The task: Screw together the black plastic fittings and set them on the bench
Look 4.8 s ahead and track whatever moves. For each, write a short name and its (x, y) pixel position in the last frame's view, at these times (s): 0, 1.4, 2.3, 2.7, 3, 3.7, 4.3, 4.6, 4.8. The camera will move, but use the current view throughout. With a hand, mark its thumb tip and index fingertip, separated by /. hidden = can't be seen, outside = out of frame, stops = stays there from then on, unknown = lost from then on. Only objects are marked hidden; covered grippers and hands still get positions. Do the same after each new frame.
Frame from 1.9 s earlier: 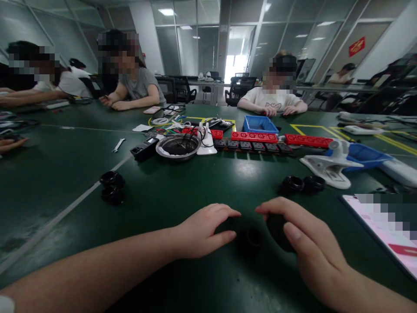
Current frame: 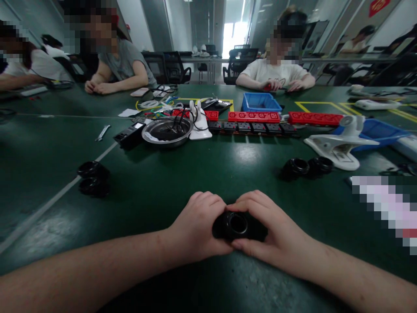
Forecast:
black plastic threaded fitting body: (235, 230) (240, 241) (240, 241) (235, 232) (237, 230) (237, 233) (238, 227) stops
black plastic fitting nut: (237, 224) (243, 238) (243, 238) (237, 228) stops
left hand: (234, 243)/(227, 219) (238, 272)/(239, 213) (235, 266)/(229, 213) (234, 249)/(228, 221) (228, 260)/(235, 211) (230, 255)/(236, 215) (228, 242)/(237, 219) (228, 246)/(235, 207) (236, 249)/(228, 218)
right hand: (236, 241)/(229, 215) (252, 284)/(231, 215) (248, 273)/(234, 210) (240, 252)/(233, 219) (250, 264)/(228, 206) (249, 258)/(229, 214) (249, 251)/(230, 214) (248, 264)/(236, 208) (239, 262)/(240, 217)

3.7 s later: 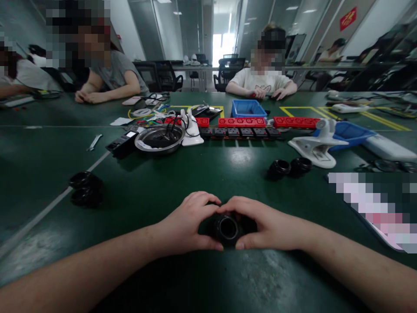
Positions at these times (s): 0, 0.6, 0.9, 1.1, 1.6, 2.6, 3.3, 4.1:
black plastic threaded fitting body: (227, 231) (227, 226) (226, 227) (227, 228) (225, 219) (225, 218) (226, 215) (228, 219)
black plastic fitting nut: (227, 228) (228, 223) (227, 223) (227, 225) (226, 215) (226, 214) (226, 211) (229, 216)
left hand: (221, 253)/(227, 215) (220, 242)/(227, 219) (220, 246)/(226, 208) (227, 248)/(220, 219) (218, 231)/(226, 203) (222, 231)/(229, 197) (220, 224)/(230, 201) (224, 232)/(229, 208)
right hand: (237, 254)/(219, 214) (236, 247)/(219, 214) (237, 259)/(225, 209) (228, 258)/(230, 217) (233, 238)/(224, 193) (238, 232)/(223, 208) (229, 237)/(221, 197) (224, 245)/(221, 209)

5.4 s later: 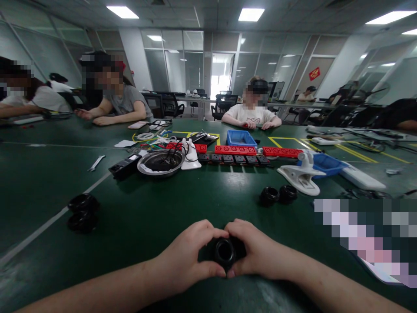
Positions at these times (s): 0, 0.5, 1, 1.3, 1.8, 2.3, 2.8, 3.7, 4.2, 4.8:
black plastic threaded fitting body: (225, 254) (224, 251) (222, 245) (222, 253) (219, 245) (220, 249) (218, 249) (219, 244) (212, 243) (210, 233)
black plastic fitting nut: (225, 251) (225, 249) (223, 243) (224, 251) (221, 243) (223, 246) (221, 247) (221, 242) (231, 233) (237, 222)
left hand: (224, 274)/(229, 240) (222, 271)/(230, 240) (222, 262)/(223, 238) (221, 267)/(232, 241) (220, 262)/(224, 239) (222, 265)/(225, 241) (218, 268)/(227, 242) (224, 270)/(221, 231) (216, 260)/(215, 239) (213, 267)/(210, 228)
right hand: (226, 281)/(225, 249) (232, 279)/(217, 244) (216, 269)/(220, 241) (235, 272)/(225, 250) (214, 275)/(220, 239) (225, 271)/(228, 247) (228, 280)/(224, 250) (222, 287)/(217, 230) (229, 247)/(227, 221) (232, 228)/(234, 206)

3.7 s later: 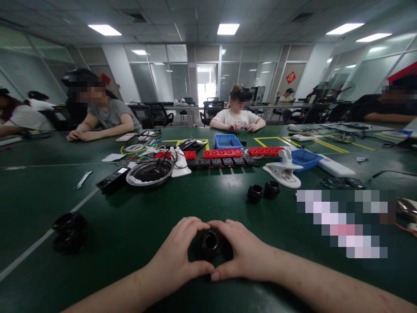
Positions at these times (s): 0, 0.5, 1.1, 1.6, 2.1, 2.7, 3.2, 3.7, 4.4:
black plastic threaded fitting body: (210, 245) (205, 245) (200, 236) (201, 243) (232, 260) (268, 210) (264, 209) stops
black plastic fitting nut: (210, 242) (218, 231) (226, 221) (222, 223) (222, 223) (222, 223) (222, 223) (224, 230) (293, 201)
left hand: (214, 267)/(210, 231) (207, 260)/(206, 240) (204, 266)/(201, 230) (198, 267)/(202, 239) (204, 283)/(209, 259) (205, 278)/(211, 242) (206, 278)/(213, 233) unknown
right hand: (212, 283)/(206, 231) (217, 245)/(214, 220) (221, 227)/(222, 206) (221, 253)/(222, 247) (228, 277)/(230, 252) (262, 217)/(265, 205) (295, 195)/(282, 200) (221, 238)/(220, 226) (280, 199)/(286, 192)

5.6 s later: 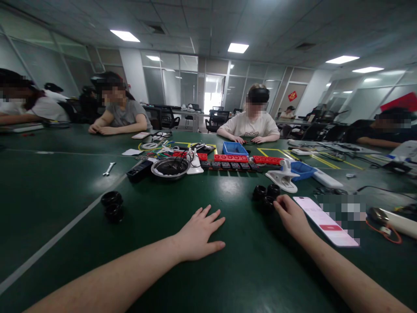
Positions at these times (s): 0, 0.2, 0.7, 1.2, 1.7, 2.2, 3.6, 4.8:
black plastic fitting with nut: (111, 199) (111, 199) (111, 199) (111, 199) (112, 200) (155, 192) (223, 219) (224, 225)
left hand: (226, 246)/(228, 218) (226, 247)/(227, 217) (226, 247)/(227, 217) (173, 171)/(155, 147) (130, 184)/(105, 195) (166, 189)/(153, 195) (227, 226)/(224, 211) (227, 237)/(233, 218)
right hand: (275, 201)/(279, 206) (282, 197)/(276, 205) (238, 212)/(230, 202) (230, 214)/(227, 220) (230, 221)/(227, 223) (230, 222)/(227, 222) (223, 228)/(230, 222) (232, 243)/(226, 226)

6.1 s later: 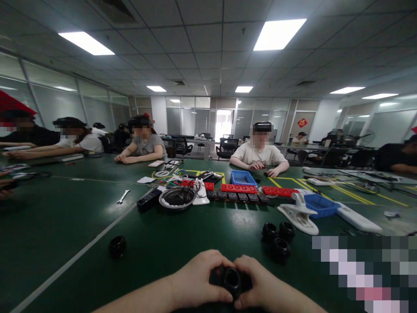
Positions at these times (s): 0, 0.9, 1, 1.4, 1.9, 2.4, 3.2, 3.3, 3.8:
black plastic fitting with nut: (231, 280) (230, 270) (229, 270) (231, 268) (234, 268) (236, 275) (229, 280) (232, 276) (232, 276)
left hand: (230, 308)/(236, 274) (232, 290)/(231, 263) (232, 289)/(229, 263) (234, 286)/(230, 262) (237, 286)/(235, 262) (240, 292)/(237, 265) (235, 295)/(232, 267) (235, 295)/(233, 268) (235, 290)/(235, 264)
right hand: outside/(232, 282) (235, 298)/(231, 274) (231, 293)/(233, 274) (232, 293)/(227, 268) (236, 293)/(233, 273) (239, 299)/(229, 273) (229, 310)/(230, 274) outside/(227, 271) (237, 299)/(230, 281)

